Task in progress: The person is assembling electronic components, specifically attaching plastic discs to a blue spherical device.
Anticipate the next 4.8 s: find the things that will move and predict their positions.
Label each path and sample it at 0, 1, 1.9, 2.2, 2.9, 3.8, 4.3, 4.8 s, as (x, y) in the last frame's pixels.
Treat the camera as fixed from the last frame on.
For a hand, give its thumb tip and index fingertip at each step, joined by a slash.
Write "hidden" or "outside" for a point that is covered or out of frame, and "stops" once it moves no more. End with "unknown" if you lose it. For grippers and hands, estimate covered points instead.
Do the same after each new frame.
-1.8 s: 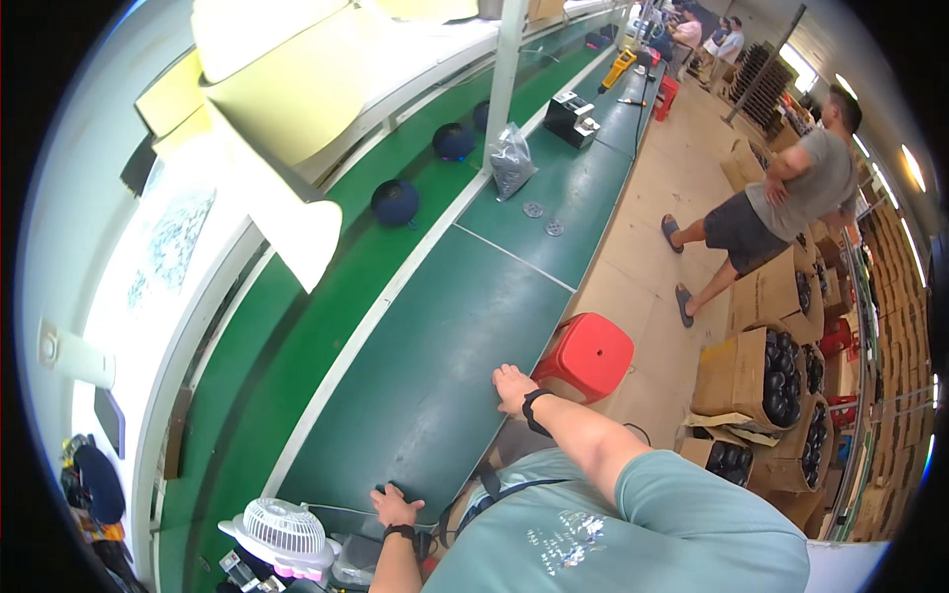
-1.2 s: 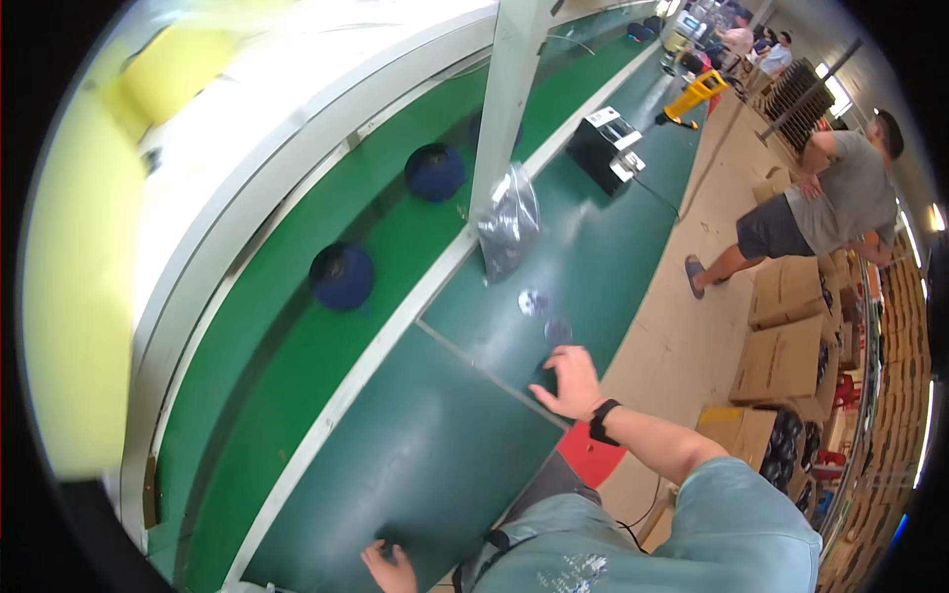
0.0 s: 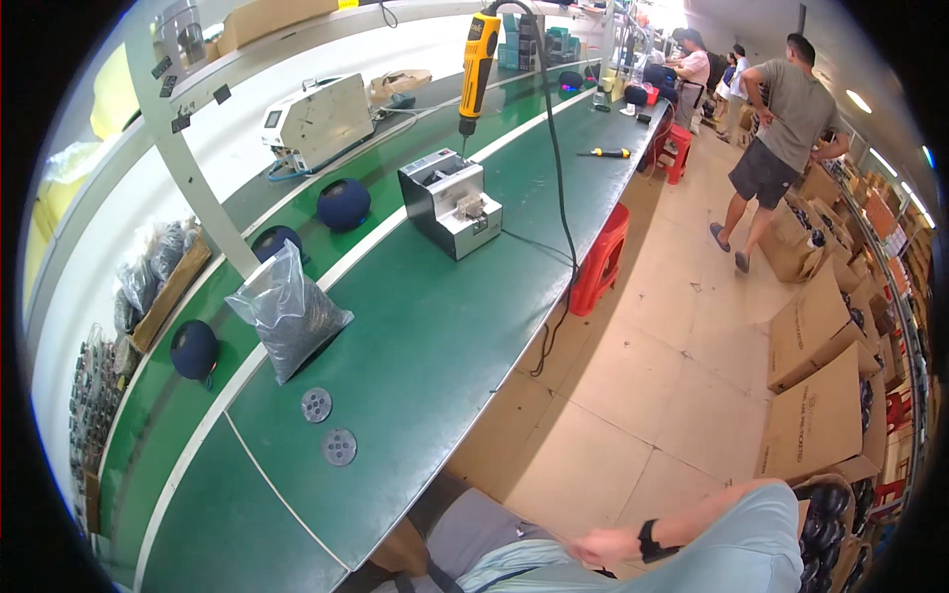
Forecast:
left hand: outside outside outside outside (364, 580)/(356, 573) (191, 571)/(191, 572) (197, 493)/(196, 487) (212, 489)/(215, 480)
right hand: (582, 560)/(581, 559) (601, 553)/(601, 550) (491, 577)/(494, 573) (480, 570)/(482, 562) (438, 562)/(418, 553) (349, 339)/(335, 360) (361, 466)/(307, 405) (355, 453)/(332, 398)

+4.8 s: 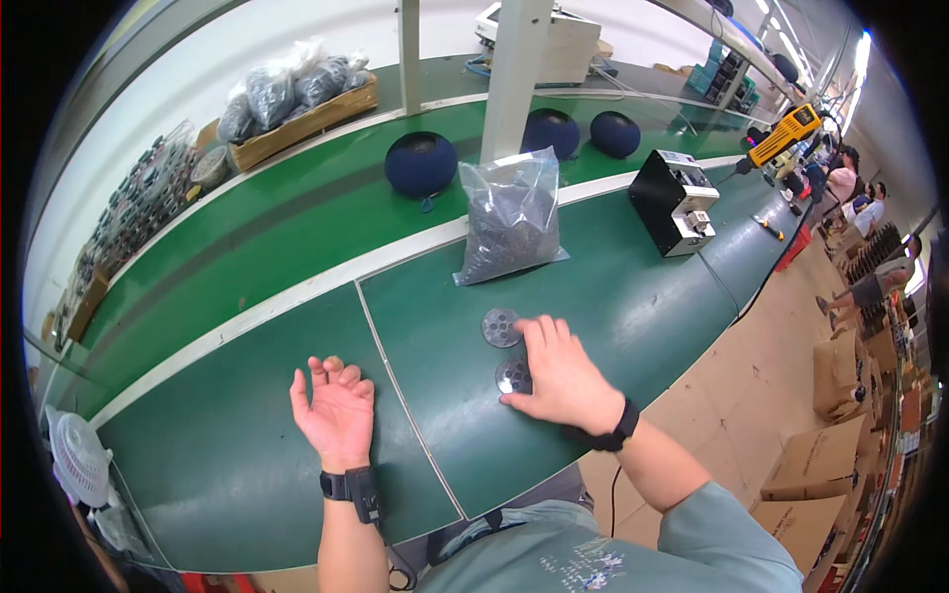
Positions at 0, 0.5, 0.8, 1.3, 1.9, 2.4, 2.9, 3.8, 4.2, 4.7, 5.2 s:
gray perforated plastic disc: (516, 381) (555, 317) stops
left hand: (300, 371)/(314, 362) (294, 373)/(306, 365) (300, 369)/(312, 365) (312, 365)/(323, 364) (322, 362)/(332, 360) (354, 353)/(361, 348) (326, 349)/(357, 370) outside outside outside outside
right hand: (517, 392)/(526, 328) (547, 329)/(563, 285) (563, 273)/(579, 269) (582, 269)/(586, 286) (575, 272)/(579, 288) (594, 261)/(600, 276) (608, 250)/(611, 268) (599, 259)/(604, 275) (596, 260)/(602, 277) (603, 231)/(602, 242) (595, 219)/(595, 230)

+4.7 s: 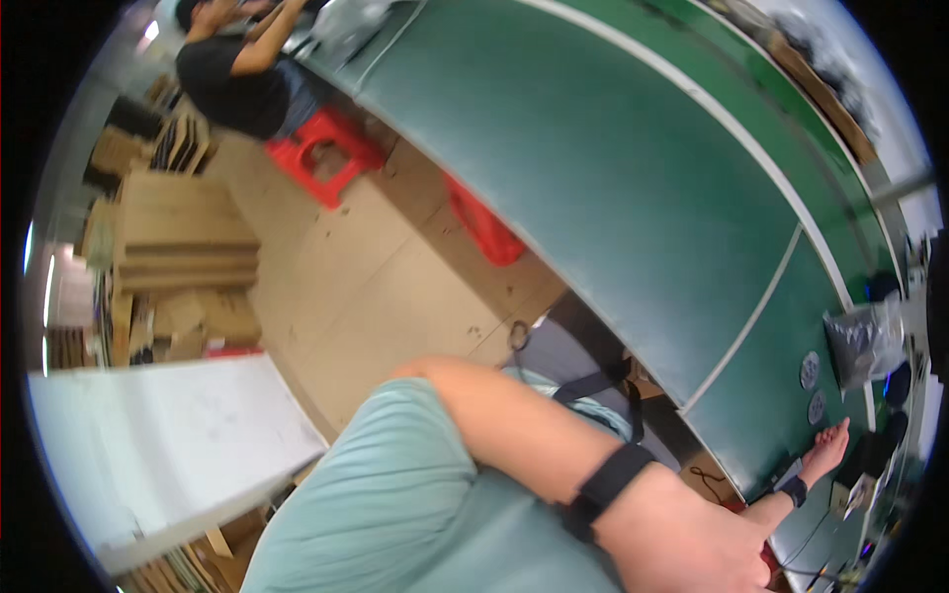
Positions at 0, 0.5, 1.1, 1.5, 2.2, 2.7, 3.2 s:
left hand: outside outside (790, 148)/(802, 153) (799, 235)/(805, 255) (777, 230)/(776, 250) stops
right hand: (848, 421)/(839, 424) (853, 410)/(844, 413) (858, 434)/(847, 437) (846, 299)/(826, 300) (794, 268)/(774, 277) (787, 255)/(769, 263) (783, 251)/(767, 260)

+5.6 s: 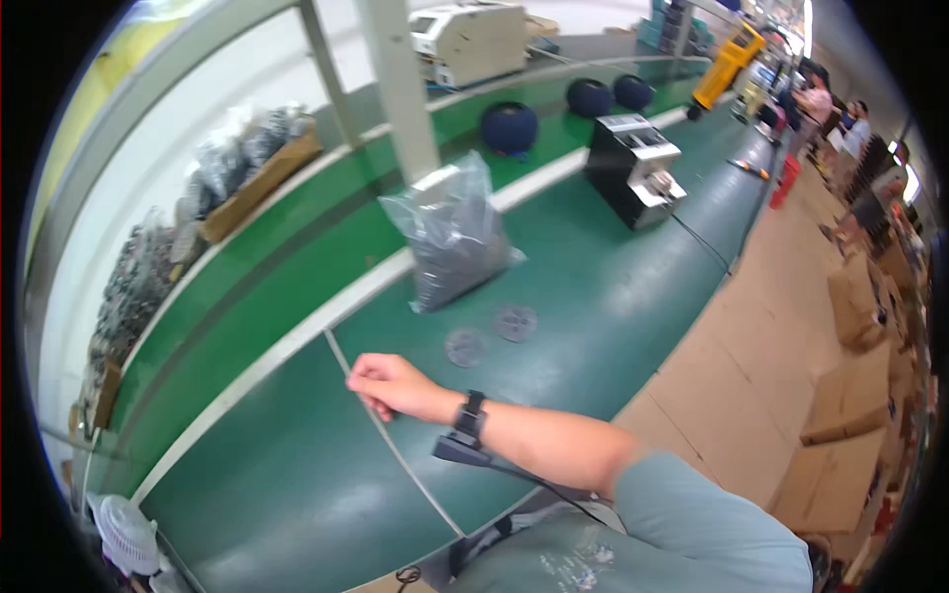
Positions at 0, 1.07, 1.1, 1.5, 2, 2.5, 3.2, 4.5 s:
right hand: (351, 382)/(359, 391) (376, 360)/(380, 365) (376, 360)/(380, 365) (377, 360)/(381, 365) (373, 367)/(375, 375) (370, 369)/(369, 379) (377, 343)/(376, 380) (361, 354)/(363, 378)

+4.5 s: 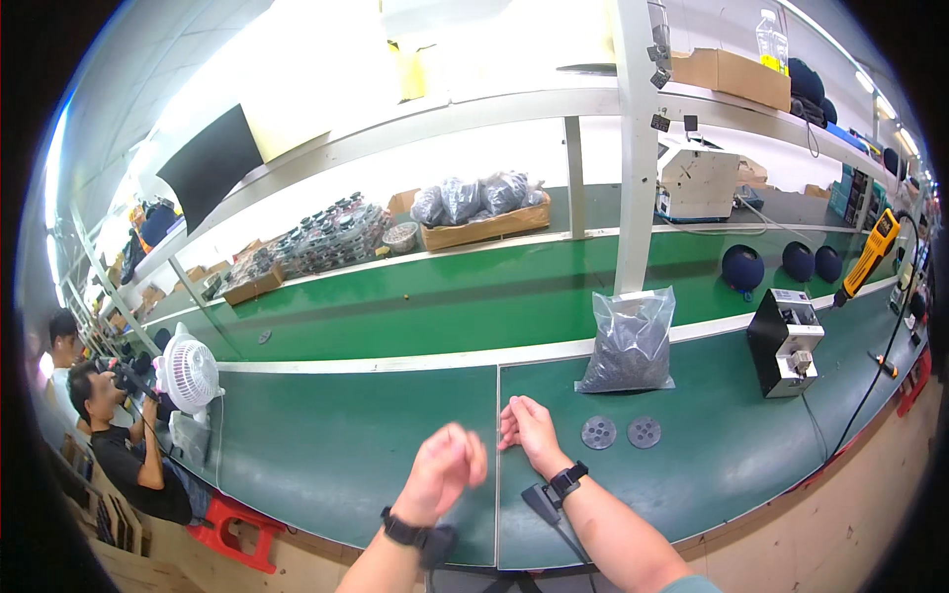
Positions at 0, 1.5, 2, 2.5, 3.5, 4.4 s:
black and silver screw feeder: (784, 342) (784, 342) (784, 342) (784, 342) (779, 343) (759, 337)
left hand: (459, 441)/(465, 458) (471, 403)/(474, 410) stops
right hand: (515, 397)/(504, 415) (683, 310)/(701, 304) (669, 312)/(668, 313) (667, 312)/(666, 318) (766, 386)/(813, 360) (817, 460)/(822, 456)

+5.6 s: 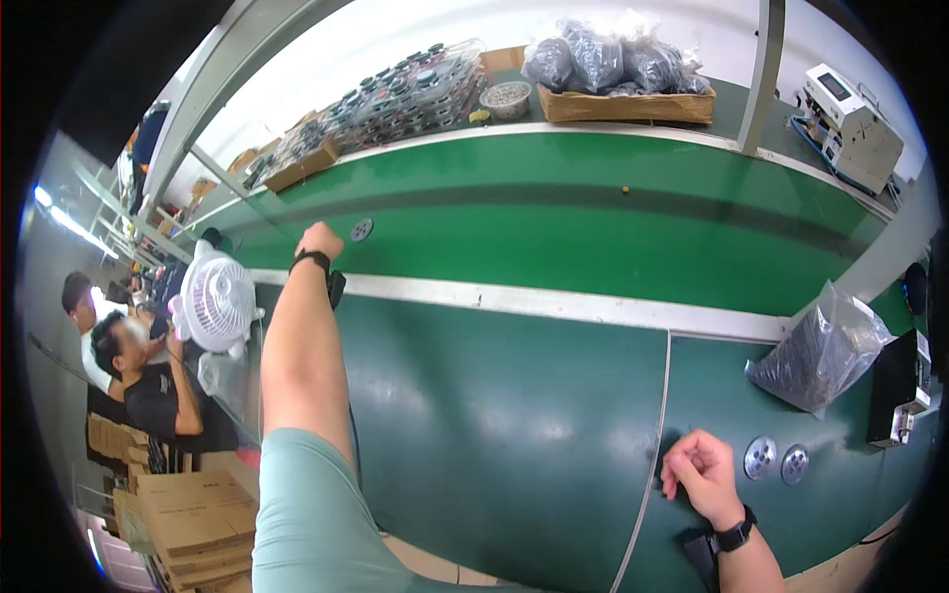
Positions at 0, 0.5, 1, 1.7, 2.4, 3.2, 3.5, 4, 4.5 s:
gray perforated plastic disc: (362, 230) (374, 224) (509, 264) (768, 527) (756, 521) stops
left hand: (339, 244)/(329, 239) (372, 236)/(357, 219) (364, 252)/(380, 182) (760, 528)/(797, 474) (648, 405)/(649, 395) (674, 430)/(671, 424) stops
right hand: (670, 457)/(672, 461) (674, 469)/(677, 473) (648, 453)/(649, 455) unknown

